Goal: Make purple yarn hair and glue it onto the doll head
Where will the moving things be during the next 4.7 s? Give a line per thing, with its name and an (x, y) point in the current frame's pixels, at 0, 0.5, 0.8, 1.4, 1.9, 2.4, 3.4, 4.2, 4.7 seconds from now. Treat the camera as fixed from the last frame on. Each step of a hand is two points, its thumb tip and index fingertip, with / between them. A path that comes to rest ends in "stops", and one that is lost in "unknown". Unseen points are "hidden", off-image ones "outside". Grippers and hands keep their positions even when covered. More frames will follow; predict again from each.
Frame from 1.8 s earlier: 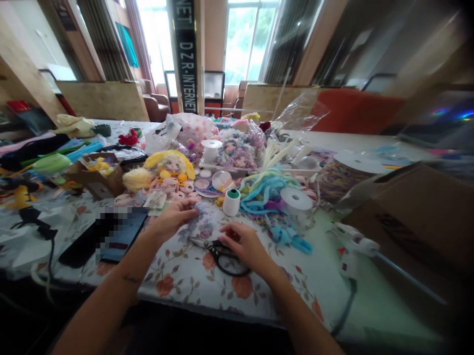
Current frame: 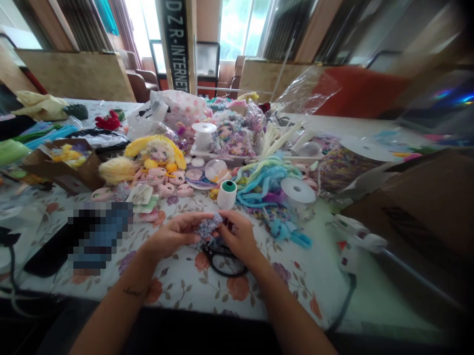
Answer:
left hand: (202, 239)/(212, 214) (204, 241)/(204, 230) (201, 232)/(211, 210) (193, 215)/(200, 213) (193, 220)/(197, 213) (194, 217)/(202, 223) (205, 226)/(207, 226) (206, 235)/(207, 224) (210, 235)/(209, 221)
right hand: (219, 220)/(214, 213) (217, 220)/(211, 220) (222, 219)/(222, 217) (220, 223)/(220, 233) (220, 227)/(215, 224) (221, 227)/(217, 218) (211, 231)/(213, 232) (212, 237)/(211, 233) (216, 225)/(216, 238)

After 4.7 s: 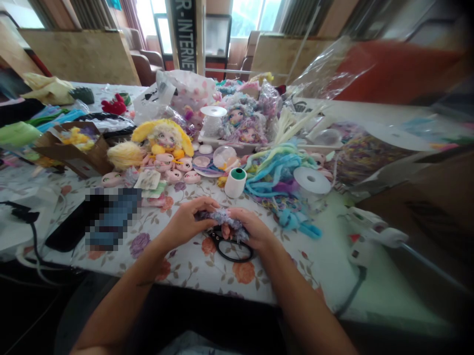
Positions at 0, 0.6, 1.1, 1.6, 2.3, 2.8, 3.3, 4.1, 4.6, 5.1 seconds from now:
fluffy purple yarn strip: (224, 218) (217, 214) (222, 208) (215, 218) (209, 215) (213, 219) (223, 225) (228, 237) (216, 224) (214, 216)
left hand: (218, 222)/(218, 208) (203, 193)/(218, 205) (215, 211)/(216, 202) (206, 220)/(214, 209) (201, 200)/(210, 204) (209, 221)/(215, 209) (216, 226)/(217, 210) (211, 223)/(226, 226) (215, 209)/(212, 204) (206, 208)/(208, 218)
right hand: (224, 212)/(224, 224) (224, 216)/(226, 209) (233, 214)/(226, 202) (220, 226)/(218, 212) (220, 218)/(216, 210) (217, 220)/(216, 224) (219, 217)/(220, 225) (219, 226)/(220, 231) (215, 218)/(218, 223) (217, 213)/(219, 217)

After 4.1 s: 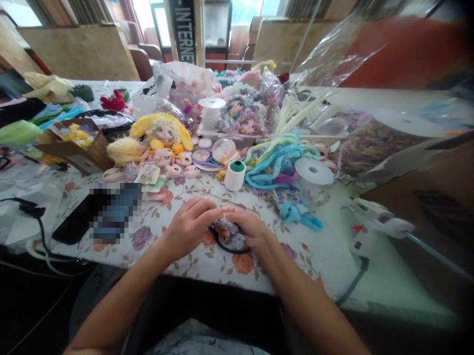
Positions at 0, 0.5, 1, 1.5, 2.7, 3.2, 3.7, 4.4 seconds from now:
fluffy purple yarn strip: (226, 229) (214, 216) (212, 209) (210, 212) (206, 214) stops
left hand: (209, 215)/(224, 217) (213, 201)/(210, 196) (204, 201)/(207, 210) (210, 204)/(212, 207) (205, 203)/(207, 203) (202, 206)/(207, 199) (206, 201)/(196, 204) (208, 205)/(198, 194)
right hand: (217, 218)/(219, 223) (213, 210)/(217, 215) (215, 205)/(217, 209) (211, 211)/(216, 216) (213, 210)/(213, 213) (210, 209)/(211, 215) (208, 217)/(213, 216) (209, 212)/(215, 214)

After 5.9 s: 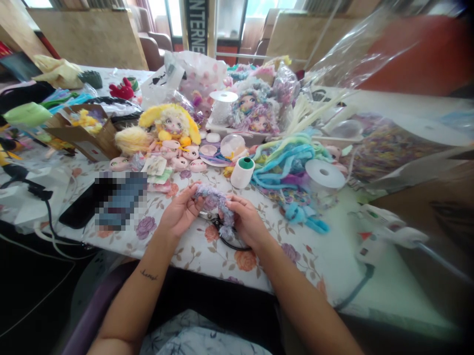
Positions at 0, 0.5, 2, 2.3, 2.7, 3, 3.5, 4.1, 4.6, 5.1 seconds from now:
fluffy purple yarn strip: (218, 202) (216, 200) (233, 193) (228, 195) (227, 186) (220, 188) (225, 197) (221, 198) (225, 200) (220, 195)
left hand: (195, 188)/(197, 184) (198, 189)/(196, 182) (226, 201)/(228, 198) (215, 192)/(227, 189) (214, 189)/(212, 192) (224, 189)/(221, 185) (227, 195)/(221, 187) (227, 193)/(223, 186) (232, 195)/(225, 190) (218, 186)/(209, 186)
right hand: (224, 202)/(224, 205) (221, 202)/(220, 208) (239, 197)/(239, 187) (232, 198)/(230, 196) (246, 191)/(240, 186) (237, 195)/(231, 191) (230, 200)/(230, 206) (225, 198)/(225, 201) (228, 200)/(225, 204) (217, 209)/(217, 200)

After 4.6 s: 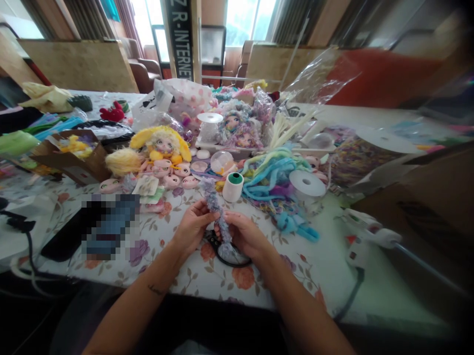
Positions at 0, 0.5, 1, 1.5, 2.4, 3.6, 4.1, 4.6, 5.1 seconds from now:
fluffy purple yarn strip: (218, 217) (213, 212) (205, 211) (206, 214) (210, 213) (223, 242) (222, 243) (226, 240) (224, 237)
left hand: (223, 212)/(217, 206) (210, 203)/(201, 204) (207, 201)/(201, 192) (209, 203)/(204, 193) (203, 202)/(195, 198) (217, 214)/(215, 213) (216, 214)/(213, 213) (217, 214)/(213, 215) (219, 210)/(217, 215)
right hand: (220, 216)/(218, 221) (210, 227)/(210, 217) (207, 231)/(207, 227) (216, 215)/(214, 213) (214, 224)/(217, 221) (222, 213)/(221, 212) (223, 212)/(221, 215) (225, 209)/(226, 215) (225, 208)/(226, 216)

